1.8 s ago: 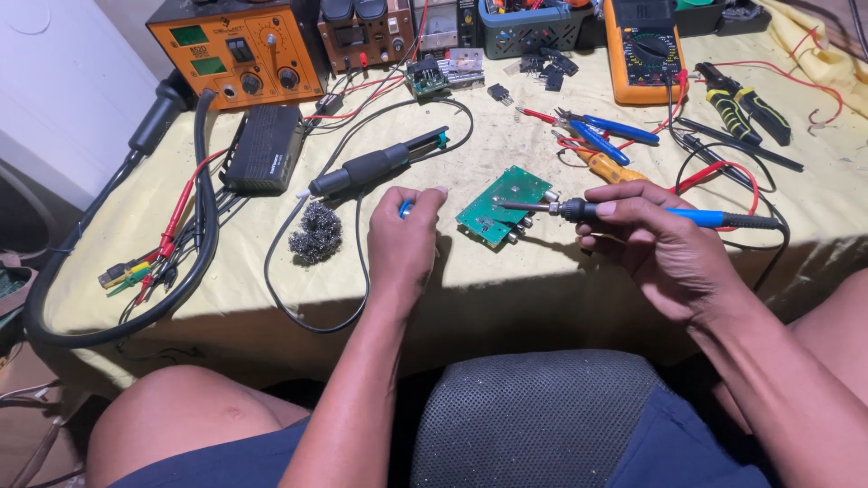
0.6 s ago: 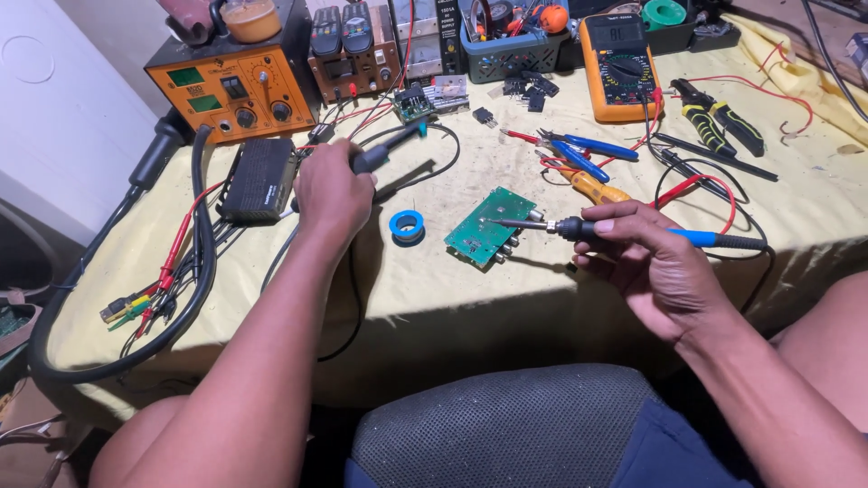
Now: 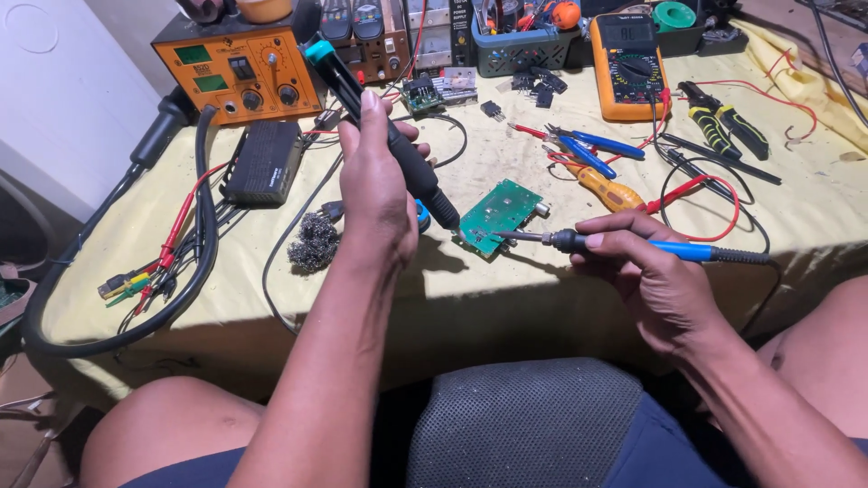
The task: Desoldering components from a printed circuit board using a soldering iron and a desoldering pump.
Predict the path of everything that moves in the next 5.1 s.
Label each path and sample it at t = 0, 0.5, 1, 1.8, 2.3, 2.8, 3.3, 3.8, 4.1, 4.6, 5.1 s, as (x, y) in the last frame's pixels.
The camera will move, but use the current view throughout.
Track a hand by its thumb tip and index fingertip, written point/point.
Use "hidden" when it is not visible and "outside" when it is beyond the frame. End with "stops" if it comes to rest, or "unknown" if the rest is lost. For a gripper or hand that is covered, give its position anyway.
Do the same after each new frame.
black and teal desoldering pump: (389, 142) (388, 158) (377, 150) (395, 159) (395, 159) (398, 155) (405, 153) (437, 145) (431, 145) (411, 122) (386, 160)
left hand: (364, 96)/(388, 102) (304, 79)/(399, 142) (346, 109)/(380, 120) (414, 147)/(398, 134) (414, 144)/(399, 134) (417, 132)/(405, 133) (423, 127)/(417, 132) (453, 116)/(452, 119) (447, 116)/(445, 119) (411, 73)/(423, 107) (341, 75)/(387, 130)
right hand: (592, 242)/(584, 226) (591, 241)/(581, 226) (590, 242)/(581, 226) (582, 242)/(571, 230) (579, 241)/(568, 230) (578, 241)/(567, 229) (577, 241)/(567, 228) (575, 241)/(567, 228) (579, 241)/(568, 230) (598, 235)/(590, 219) (589, 238)/(580, 224)

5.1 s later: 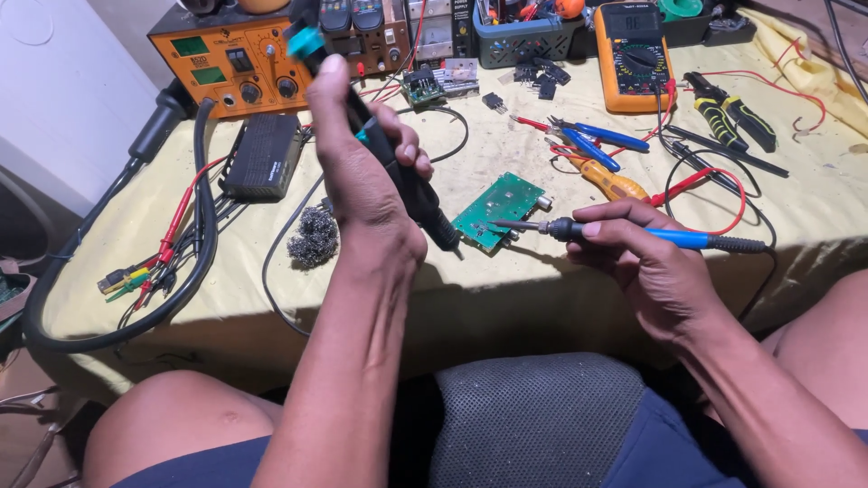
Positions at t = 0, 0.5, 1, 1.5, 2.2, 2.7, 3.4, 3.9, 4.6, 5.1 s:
black and teal desoldering pump: (384, 152) (409, 154) (392, 130) (379, 137) (383, 139) (389, 137) (404, 140) (420, 137) (388, 156) (381, 161)
left hand: (337, 64)/(385, 121) (346, 40)/(413, 120) (349, 50)/(407, 107) (406, 117)/(389, 111) (407, 116)/(394, 114) (401, 102)/(398, 113) (412, 106)/(416, 118) (433, 103)/(439, 113) (295, 59)/(391, 136) (348, 116)/(378, 114)
right hand: (590, 231)/(581, 217) (587, 233)/(579, 218) (587, 233)/(577, 219) (582, 232)/(572, 217) (577, 234)/(567, 220) (579, 235)/(570, 221) (577, 234)/(567, 221) (578, 234)/(567, 219) (612, 215)/(605, 200) (610, 217)/(604, 200)

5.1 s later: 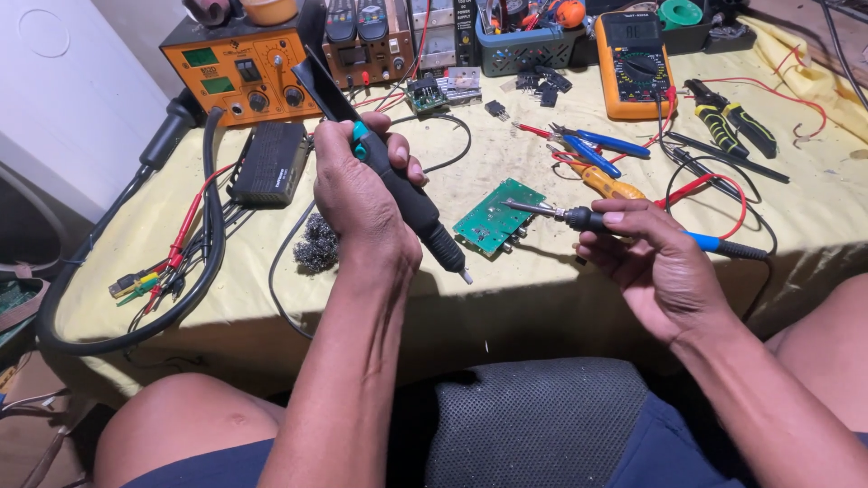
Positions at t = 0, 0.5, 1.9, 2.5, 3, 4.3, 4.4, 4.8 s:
blue-handled soldering iron: (635, 229) (647, 205) (578, 199) (583, 195) (583, 195) (608, 182) (607, 183) (597, 188)
black and teal desoldering pump: (384, 169) (444, 233) (447, 234) (450, 243) (382, 197) (366, 217) stops
green circuit board with jacks: (500, 217) (504, 215) (514, 208) (518, 201) (522, 198) (541, 169) (540, 170) (527, 182)
left hand: (352, 126)/(381, 124) (509, 236)/(454, 221) (484, 199)/(479, 182) (474, 195)/(473, 198) (397, 189)/(392, 154) (519, 156)/(521, 152) (520, 158)/(523, 154) (499, 175)/(501, 173)
right hand: (610, 223)/(604, 206) (609, 208)/(613, 170) (526, 236)/(536, 175) (528, 232)/(544, 173) (529, 227)/(547, 173) (562, 197)/(578, 158) (562, 199)/(578, 161) (548, 204)/(563, 167)

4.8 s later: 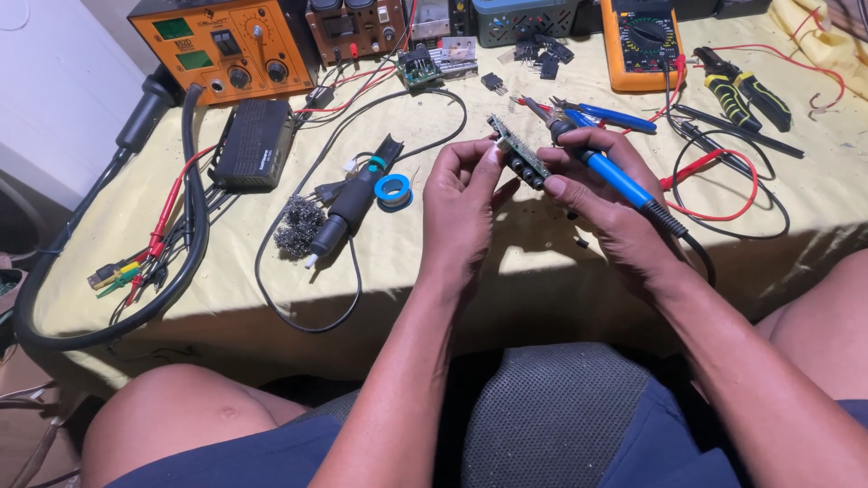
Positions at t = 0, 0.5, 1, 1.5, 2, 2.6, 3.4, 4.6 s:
blue-handled soldering iron: (602, 165) (592, 172) (591, 173) (609, 170) (599, 173) (595, 174) (608, 174) (643, 195)
green circuit board with jacks: (526, 160) (519, 168) (518, 168) (537, 157) (527, 166) (522, 169) (505, 179) (508, 180)
left hand: (496, 152)/(499, 150) (483, 162)/(488, 161) (485, 163)/(487, 159) (509, 134)/(513, 138) (493, 148)/(497, 151) (490, 153)/(493, 150) (464, 165)/(465, 164) (468, 166)/(469, 163)
right hand: (549, 184)/(565, 143) (538, 191)/(551, 153) (538, 193)/(551, 154) (559, 175)/(564, 145) (547, 185)/(553, 155) (543, 188)/(551, 156) (572, 145)/(555, 132) (604, 154)/(555, 169)

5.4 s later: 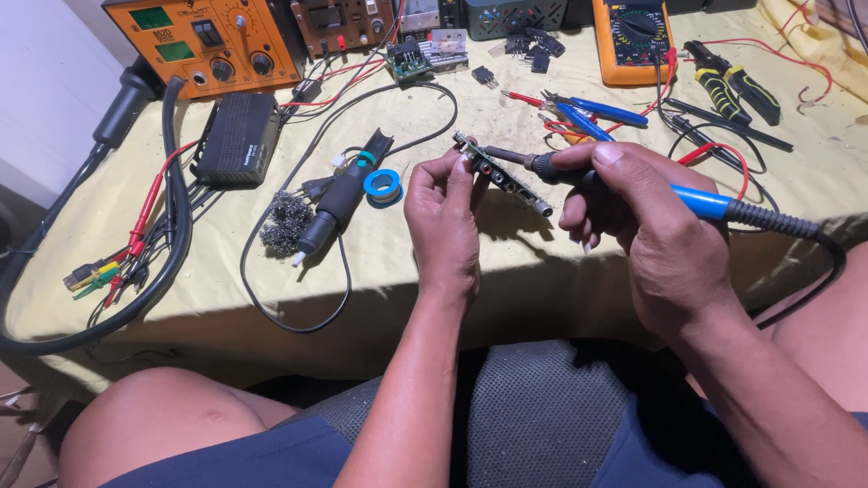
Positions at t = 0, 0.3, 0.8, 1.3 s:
blue-handled soldering iron: (637, 190) (644, 190) (633, 171) (570, 183)
right hand: (605, 147)/(552, 161) (610, 145)/(558, 162) (581, 160)/(575, 135) (515, 195)/(529, 149)

